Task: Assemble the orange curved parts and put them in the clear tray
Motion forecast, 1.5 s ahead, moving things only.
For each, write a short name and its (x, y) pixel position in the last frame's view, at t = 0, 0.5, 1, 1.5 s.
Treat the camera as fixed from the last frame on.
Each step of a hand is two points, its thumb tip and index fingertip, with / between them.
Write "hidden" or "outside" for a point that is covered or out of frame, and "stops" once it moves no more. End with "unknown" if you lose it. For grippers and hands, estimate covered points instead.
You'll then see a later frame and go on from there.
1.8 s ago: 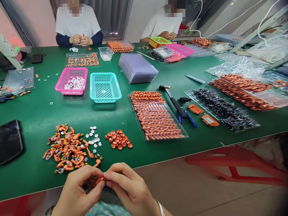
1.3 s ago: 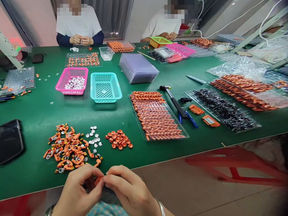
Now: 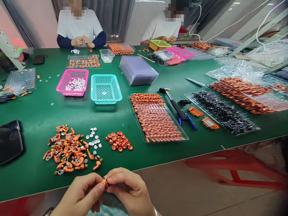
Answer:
orange curved earbud part: (105, 183) (105, 186) (105, 187) (105, 189)
left hand: (107, 184)/(105, 198) (106, 187)/(100, 205) (108, 188)/(99, 208) (108, 190)/(99, 211)
right hand: (107, 186)/(106, 185) (108, 190)/(106, 188) (108, 192)/(106, 188) (111, 192)/(106, 190)

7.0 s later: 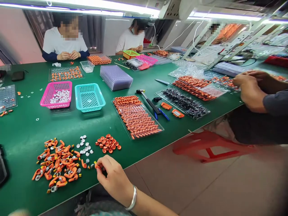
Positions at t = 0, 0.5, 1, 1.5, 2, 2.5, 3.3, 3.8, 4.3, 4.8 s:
orange curved earbud part: (97, 166) (103, 180) (105, 185) (106, 186) (104, 187) (109, 186) (106, 190) (106, 186) (111, 187) (114, 178)
small white ring: hidden hidden hidden hidden (98, 189) (100, 190) (101, 193) (100, 190) (96, 183) (99, 180)
right hand: (101, 168)/(97, 170) (99, 186)/(95, 179) (99, 182)/(97, 187) (101, 184)/(101, 190) (97, 189)/(104, 189) (98, 192)/(106, 189) (101, 191)/(106, 195) (99, 188)/(105, 192) (112, 183)/(112, 188) (114, 174)/(115, 180)

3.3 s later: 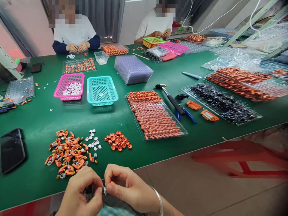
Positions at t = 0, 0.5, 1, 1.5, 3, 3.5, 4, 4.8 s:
orange curved earbud part: (111, 185) (112, 182) (117, 184) (120, 175) hidden (115, 171) (110, 180) (110, 181)
small white ring: (105, 190) (104, 187) (101, 177) (104, 175) hidden hidden hidden hidden
left hand: (97, 185)/(100, 195) (98, 185)/(99, 194) (97, 174)/(92, 185) (100, 145)/(103, 146) unknown
right hand: (105, 188)/(111, 191) (104, 184)/(110, 188) (118, 182)/(117, 186) (120, 172)/(121, 178) unknown

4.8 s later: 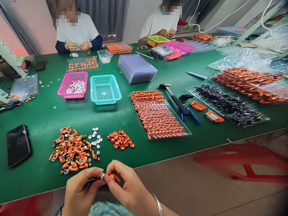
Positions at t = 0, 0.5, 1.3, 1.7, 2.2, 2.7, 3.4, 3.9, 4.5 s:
orange curved earbud part: (113, 178) (114, 181) (111, 181) (126, 171) (140, 149) (128, 148) (124, 167) (123, 174) (120, 174)
round orange cap: hidden hidden hidden hidden hidden (108, 138) (107, 155) (107, 170) (106, 174)
left hand: (100, 178)/(103, 174) (101, 182)/(103, 182) (103, 177)/(93, 176) (112, 167)/(113, 160) (118, 143)/(120, 145) (108, 140)/(110, 141) (108, 157)/(111, 154) (107, 173)/(110, 168) (107, 176)/(109, 173)
right hand: (106, 176)/(108, 182) (104, 180)/(108, 184) (108, 183)/(105, 182) (120, 168)/(121, 174) (136, 145)/(135, 150) (124, 146)/(124, 150) (119, 165)/(118, 168) (116, 174)/(116, 179) (113, 173)/(115, 180)

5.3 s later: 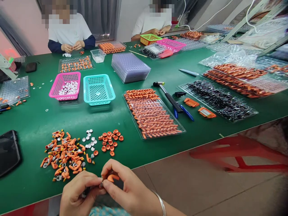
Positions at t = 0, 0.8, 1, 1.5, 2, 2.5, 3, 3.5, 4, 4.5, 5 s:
orange curved earbud part: (112, 178) (102, 183) (102, 182) (102, 184) (104, 187) (106, 190) (105, 187) (105, 182) (109, 179) (110, 181) (108, 186)
left hand: (100, 186)/(103, 184) (102, 184)/(101, 181) (101, 185)/(100, 179) (101, 188)/(102, 182) (102, 189)/(102, 183) (99, 185)/(103, 183) (99, 182)/(102, 182) (97, 180)/(98, 171) (99, 184)/(100, 185) (103, 184)/(103, 185) (103, 184)/(101, 188)
right hand: (105, 184)/(104, 184) (103, 181)/(101, 182) (101, 182)/(101, 179) (101, 185)/(103, 179) (104, 188)/(103, 181) (105, 189)/(103, 181) (106, 200)/(105, 183) (102, 195)/(104, 181) (101, 192)/(107, 181) (101, 188)/(107, 182) (101, 187)/(104, 184)

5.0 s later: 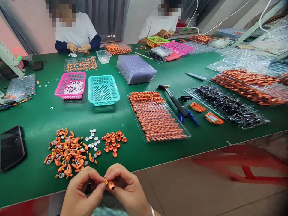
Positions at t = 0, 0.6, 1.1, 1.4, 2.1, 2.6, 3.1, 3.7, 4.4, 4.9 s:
orange curved earbud part: (111, 185) (111, 188) (112, 187) (112, 187) (113, 190) (109, 182) (101, 181) (102, 181) (104, 182) (105, 186)
left hand: (106, 183)/(104, 187) (106, 181)/(105, 183) (105, 184)/(109, 181) (104, 185)/(110, 181) (106, 189)/(112, 187) (102, 182)/(106, 181) (101, 181)/(105, 179) (99, 180)/(105, 183) (104, 185)/(108, 180) (105, 184)/(105, 201)
right hand: (105, 186)/(107, 182) (105, 187)/(107, 183) (107, 186)/(107, 183) (109, 186)/(106, 185) (111, 189)/(110, 189) (113, 193)/(107, 180) (109, 184)/(104, 181) (109, 186)/(102, 185) (111, 185)/(108, 182) (112, 187)/(107, 185)

